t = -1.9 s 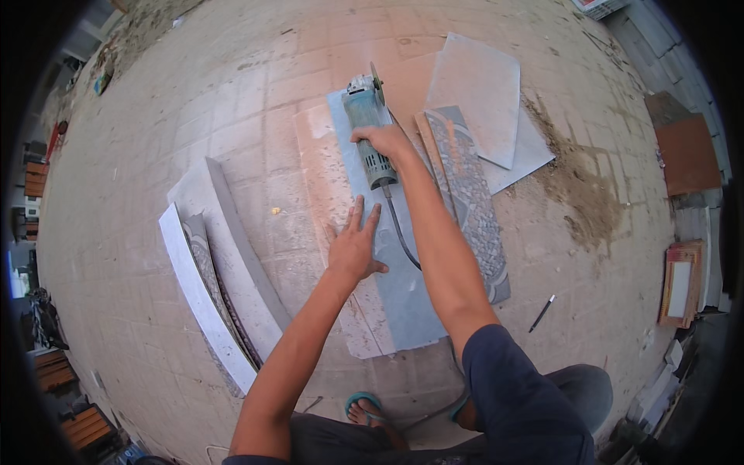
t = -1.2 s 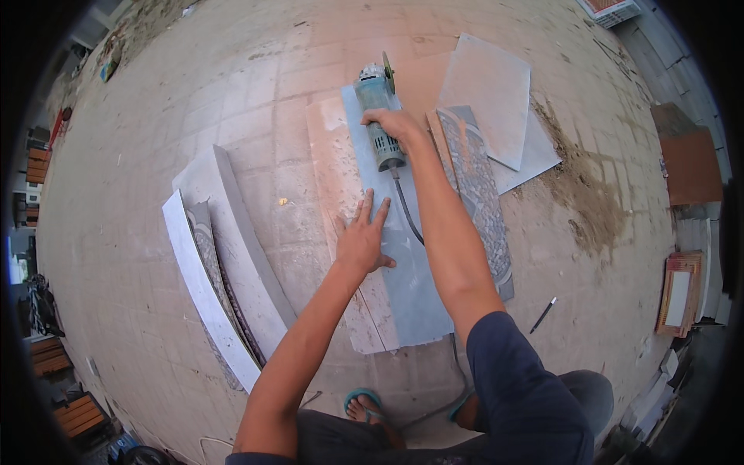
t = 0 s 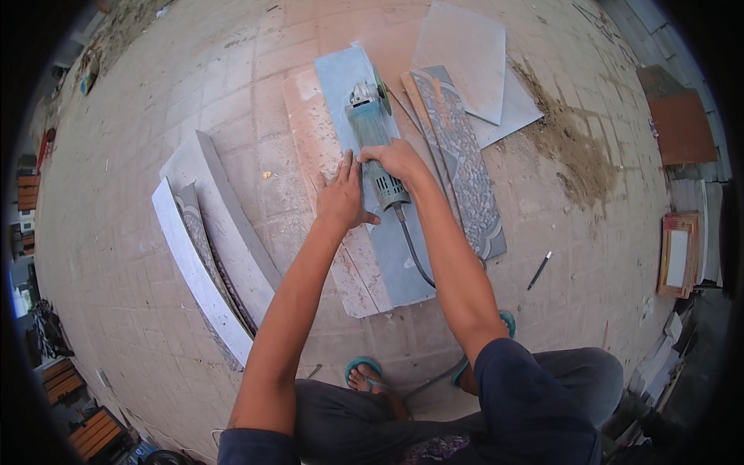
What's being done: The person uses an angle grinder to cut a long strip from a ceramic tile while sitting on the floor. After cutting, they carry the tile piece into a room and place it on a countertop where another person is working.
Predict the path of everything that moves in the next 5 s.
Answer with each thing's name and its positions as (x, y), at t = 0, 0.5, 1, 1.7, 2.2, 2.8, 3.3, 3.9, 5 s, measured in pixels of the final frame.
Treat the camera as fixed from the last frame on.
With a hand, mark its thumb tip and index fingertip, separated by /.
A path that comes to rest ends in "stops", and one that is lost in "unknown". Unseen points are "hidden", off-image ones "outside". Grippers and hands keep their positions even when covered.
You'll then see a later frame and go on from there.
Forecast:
teal angle grinder: (375, 144) (366, 117) (356, 82) (363, 108) (355, 87) (357, 91) (364, 114) (379, 145) (396, 200)
right hand: (364, 156)/(373, 162) (353, 127)/(364, 134) (340, 89)/(349, 95) (348, 118)/(358, 125) (339, 94)/(349, 101) (341, 98)/(350, 103) (350, 124)/(361, 131) (366, 155)/(375, 161) (386, 221)/(397, 215)

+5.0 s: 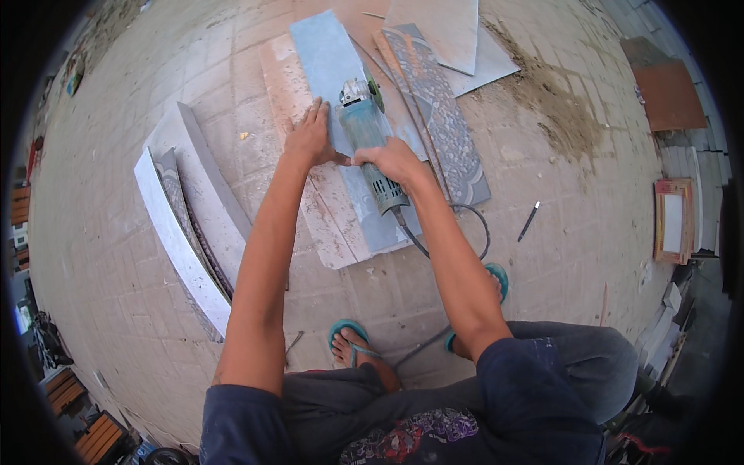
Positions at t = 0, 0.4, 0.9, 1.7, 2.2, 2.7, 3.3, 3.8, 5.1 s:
teal angle grinder: (369, 142) (369, 143) (351, 94) (332, 47) (330, 48) (336, 59) (343, 80) (353, 105) (374, 162)
right hand: (358, 161)/(372, 160) (359, 163)/(369, 161) (339, 105)/(350, 112) (314, 53)/(325, 60) (312, 54)/(322, 61) (318, 67)/(325, 73) (330, 89)/(340, 99) (339, 116)/(351, 124) (364, 182)/(373, 176)

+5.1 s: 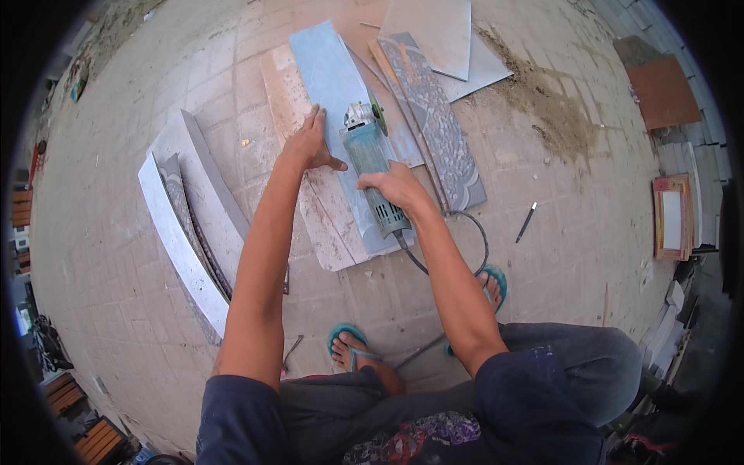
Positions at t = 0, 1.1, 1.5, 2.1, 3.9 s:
teal angle grinder: (372, 165) (369, 151) (353, 109) (333, 66) (355, 117)
right hand: (362, 184)/(371, 179) (361, 171)/(367, 167) (342, 118)/(353, 127) (318, 73)/(325, 79) (343, 128)/(353, 135)

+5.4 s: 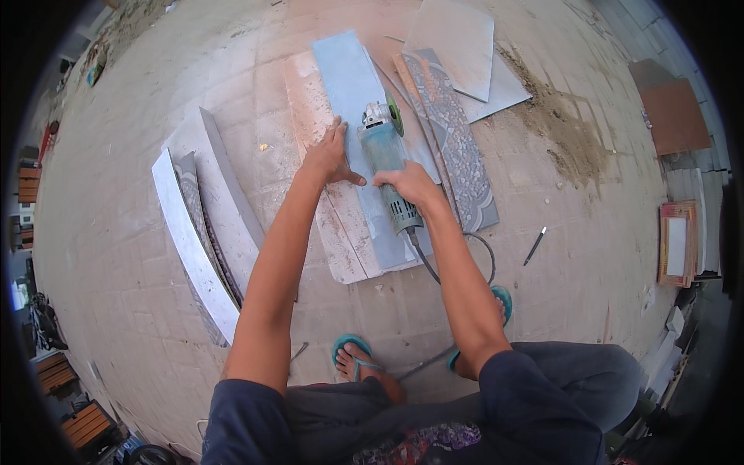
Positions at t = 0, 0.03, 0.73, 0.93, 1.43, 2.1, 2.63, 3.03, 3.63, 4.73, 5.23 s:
teal angle grinder: (388, 164) (388, 157) (360, 87) (359, 82) (362, 94) (362, 102) (364, 107) (365, 112) (369, 114) (374, 135) (368, 119)
right hand: (377, 181)/(386, 181) (376, 174)/(384, 175) (346, 93)/(352, 102) (344, 88)/(350, 97) (348, 100)/(354, 108) (350, 108)/(357, 118) (351, 113)/(358, 122) (353, 120)/(361, 129) (355, 122)/(363, 131) (364, 148)/(375, 155) (356, 127)/(366, 136)

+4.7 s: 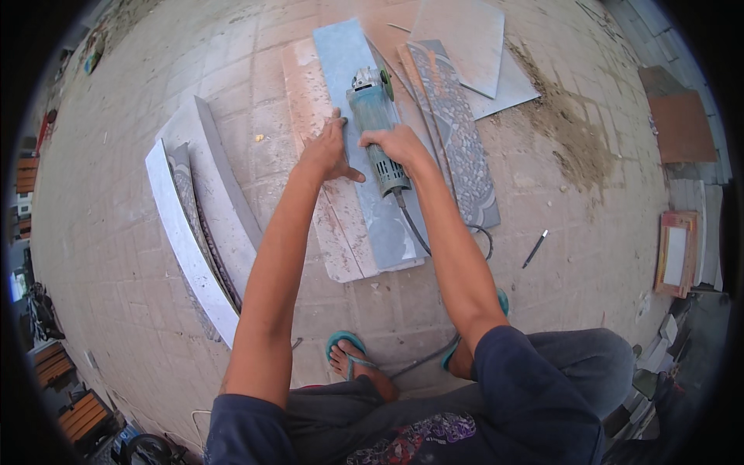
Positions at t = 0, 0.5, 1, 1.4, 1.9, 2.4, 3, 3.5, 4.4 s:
teal angle grinder: (375, 128) (370, 110) (376, 127) (382, 144) (390, 166) (394, 186) (399, 204) (388, 173) (377, 122)
right hand: (364, 142)/(376, 148) (357, 119)/(367, 128) (365, 138)/(375, 145) (370, 158)/(380, 162) (377, 183)/(385, 179) (382, 205)/(392, 196) (387, 226)/(397, 211) (379, 193)/(389, 183) (363, 132)/(372, 139)

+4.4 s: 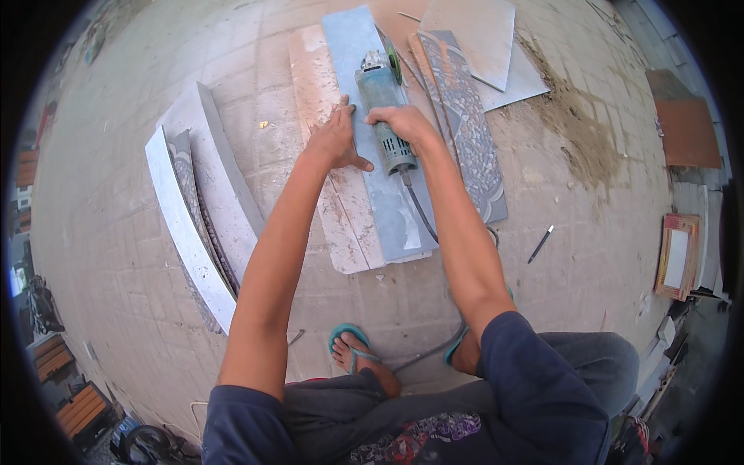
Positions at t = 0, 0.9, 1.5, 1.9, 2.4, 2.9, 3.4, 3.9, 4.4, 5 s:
teal angle grinder: (385, 110) (382, 111) (386, 124) (386, 117) (388, 127) (392, 135) (391, 142) (394, 149) (396, 158) (398, 160)
right hand: (371, 120)/(379, 128) (369, 121)/(377, 129) (373, 135)/(383, 141) (370, 126)/(379, 133) (373, 139)/(383, 144) (377, 147)/(382, 150) (380, 155)/(385, 158) (381, 167)/(387, 163) (384, 177)/(391, 170) (385, 179)/(394, 172)

